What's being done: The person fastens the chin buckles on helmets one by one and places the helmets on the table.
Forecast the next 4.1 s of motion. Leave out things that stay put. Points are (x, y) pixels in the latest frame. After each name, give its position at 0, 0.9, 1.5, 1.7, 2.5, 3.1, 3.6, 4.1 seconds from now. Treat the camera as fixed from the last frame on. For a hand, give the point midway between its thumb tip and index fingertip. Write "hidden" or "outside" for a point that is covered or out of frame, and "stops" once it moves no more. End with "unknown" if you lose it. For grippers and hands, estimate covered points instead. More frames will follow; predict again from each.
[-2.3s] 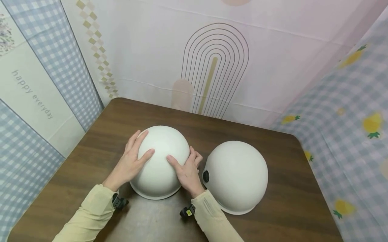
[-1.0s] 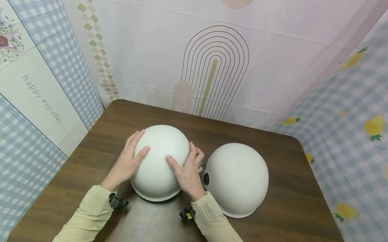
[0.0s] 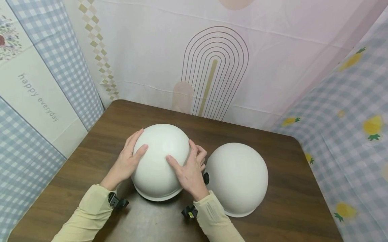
right hand: (180, 147) (178, 145) (176, 144) stops

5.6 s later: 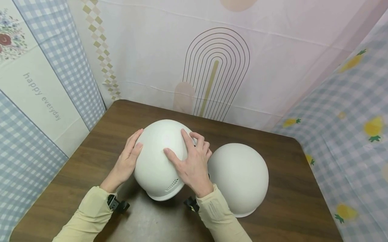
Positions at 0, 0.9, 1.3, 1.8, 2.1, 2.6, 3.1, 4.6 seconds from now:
right hand: (175, 139) (174, 140) (179, 139) (182, 141) (183, 141) (185, 141) (186, 141) (183, 138)

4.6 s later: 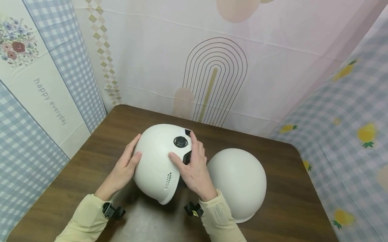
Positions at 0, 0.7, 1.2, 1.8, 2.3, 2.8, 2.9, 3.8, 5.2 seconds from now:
white helmet with chin strap: (164, 163) (161, 163) (158, 164) (156, 168) (155, 168) (155, 167) (155, 166) stops
left hand: (143, 143) (143, 142) (145, 144) (149, 147) (150, 147) (149, 147) (148, 147) (147, 144) (138, 145)
right hand: (183, 141) (179, 141) (174, 142) (167, 145) (169, 145) (165, 161) (165, 161) (166, 163) (173, 164)

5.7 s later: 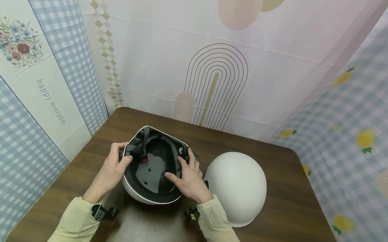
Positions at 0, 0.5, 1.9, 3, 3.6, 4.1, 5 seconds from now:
left hand: (131, 149) (130, 152) (131, 152) (144, 158) (143, 159) (143, 158) (140, 161)
right hand: (174, 164) (176, 161) (180, 160) (194, 160) (249, 151) (262, 152) (266, 152)

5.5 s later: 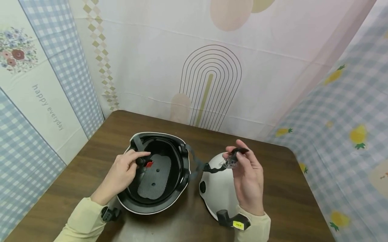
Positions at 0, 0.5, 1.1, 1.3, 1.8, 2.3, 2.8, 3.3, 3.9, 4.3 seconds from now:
left hand: (144, 157) (149, 159) (148, 160) (148, 159) (149, 158) (154, 162) (154, 159) (155, 166) (157, 167) (158, 168)
right hand: (238, 147) (203, 152) (180, 164) (175, 166) (168, 164) (164, 161) (165, 160) (159, 166) stops

